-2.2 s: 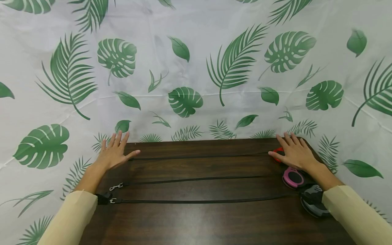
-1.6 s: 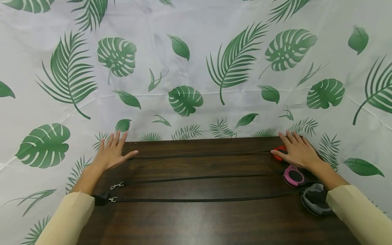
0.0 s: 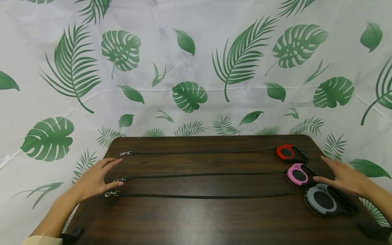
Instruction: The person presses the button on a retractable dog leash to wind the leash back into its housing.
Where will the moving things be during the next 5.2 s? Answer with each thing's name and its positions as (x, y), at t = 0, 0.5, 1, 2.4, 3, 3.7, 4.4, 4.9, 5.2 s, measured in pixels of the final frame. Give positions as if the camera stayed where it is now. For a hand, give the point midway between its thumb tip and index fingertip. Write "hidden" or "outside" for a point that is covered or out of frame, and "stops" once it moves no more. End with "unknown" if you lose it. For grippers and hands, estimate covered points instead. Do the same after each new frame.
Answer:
gray retractable dog leash: (325, 200) (325, 200) (324, 200) (326, 200) (325, 196) (325, 190) (325, 178) (325, 169) (324, 168)
left hand: (125, 172) (125, 190) (124, 194) (121, 190) (120, 181) (118, 176) (112, 168) (114, 162) (114, 161)
right hand: (322, 166) (329, 179) (326, 185) (326, 188) (326, 183) (326, 180) (333, 164) (335, 155) (334, 154)

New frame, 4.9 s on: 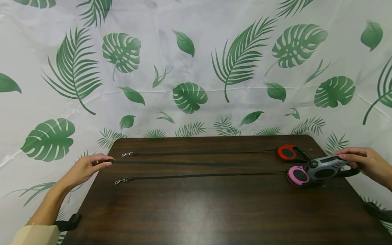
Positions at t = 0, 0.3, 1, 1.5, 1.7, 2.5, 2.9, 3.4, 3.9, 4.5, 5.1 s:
gray retractable dog leash: (326, 169) (325, 167) (324, 165) (316, 162) (314, 161) (305, 161) (301, 161) (296, 160) (291, 160) (284, 160) (278, 160)
left hand: (115, 163) (115, 161) (114, 160) (115, 159) (117, 159) (122, 157) (124, 157) (128, 157) (130, 157) (135, 158) (138, 158)
right hand: (337, 155) (335, 154) (335, 152) (323, 154) (322, 153) (313, 153) (310, 153) (304, 152) (299, 152) (291, 153) (286, 153)

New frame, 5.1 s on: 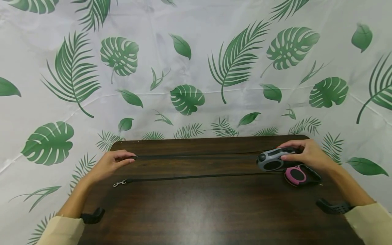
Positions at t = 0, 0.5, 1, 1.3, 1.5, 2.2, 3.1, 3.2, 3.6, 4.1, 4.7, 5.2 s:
gray retractable dog leash: (274, 160) (270, 160) (265, 161) (263, 161) (261, 160) (254, 160) (244, 160) (243, 160) (241, 161) (237, 161) (234, 162) (231, 162)
left hand: (137, 159) (139, 159) (143, 159) (145, 159) (147, 158) (152, 158) (156, 159) (158, 159) (161, 158) (165, 158) (168, 159) (172, 159)
right hand: (282, 153) (277, 153) (272, 154) (270, 154) (268, 153) (261, 153) (251, 154) (250, 154) (248, 154) (244, 154) (242, 156) (238, 156)

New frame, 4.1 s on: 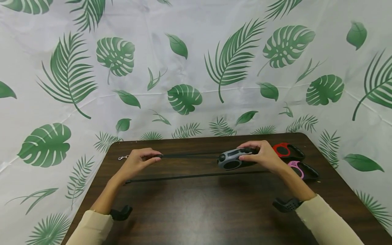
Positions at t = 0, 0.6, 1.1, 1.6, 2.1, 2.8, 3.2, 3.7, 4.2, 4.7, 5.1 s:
gray retractable dog leash: (235, 159) (232, 161) (229, 161) (227, 162) (223, 162) (219, 163) (217, 165) (215, 166) stops
left hand: (162, 158) (166, 159) (170, 159) (174, 160) (178, 161) (184, 164) (189, 165) (194, 166) (199, 167) (201, 166) (203, 167)
right hand: (241, 153) (239, 154) (236, 155) (234, 155) (230, 155) (227, 157) (225, 158) (223, 159) stops

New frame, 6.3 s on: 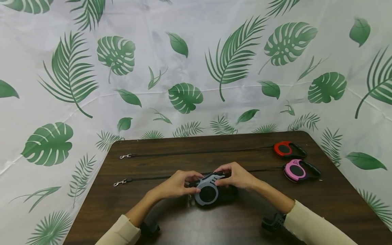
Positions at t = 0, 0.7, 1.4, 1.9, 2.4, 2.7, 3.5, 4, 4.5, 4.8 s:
gray retractable dog leash: (210, 191) (209, 196) stops
left hand: (204, 184) (204, 189) (203, 193) (203, 192) (194, 184) (184, 178) (160, 170) (149, 169) (143, 172) (140, 174)
right hand: (216, 179) (216, 184) (216, 186) (217, 186) (224, 180) (231, 174) (254, 161) (268, 157) (281, 155) (288, 156)

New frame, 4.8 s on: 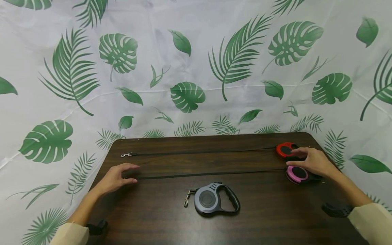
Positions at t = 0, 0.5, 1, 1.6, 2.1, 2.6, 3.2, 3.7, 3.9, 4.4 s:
pink retractable dog leash: (298, 174) (298, 174) (298, 174) (298, 172) (298, 171) (300, 171) (301, 171) (299, 168) (299, 166) (297, 163)
left hand: (140, 174) (139, 175) (137, 177) (135, 178) (131, 180) (131, 181) (129, 178) (124, 173) (123, 171) (118, 169)
right hand: (290, 158) (297, 161) (299, 163) (298, 164) (298, 164) (298, 164) (300, 164) (300, 160) (300, 159) (302, 155)

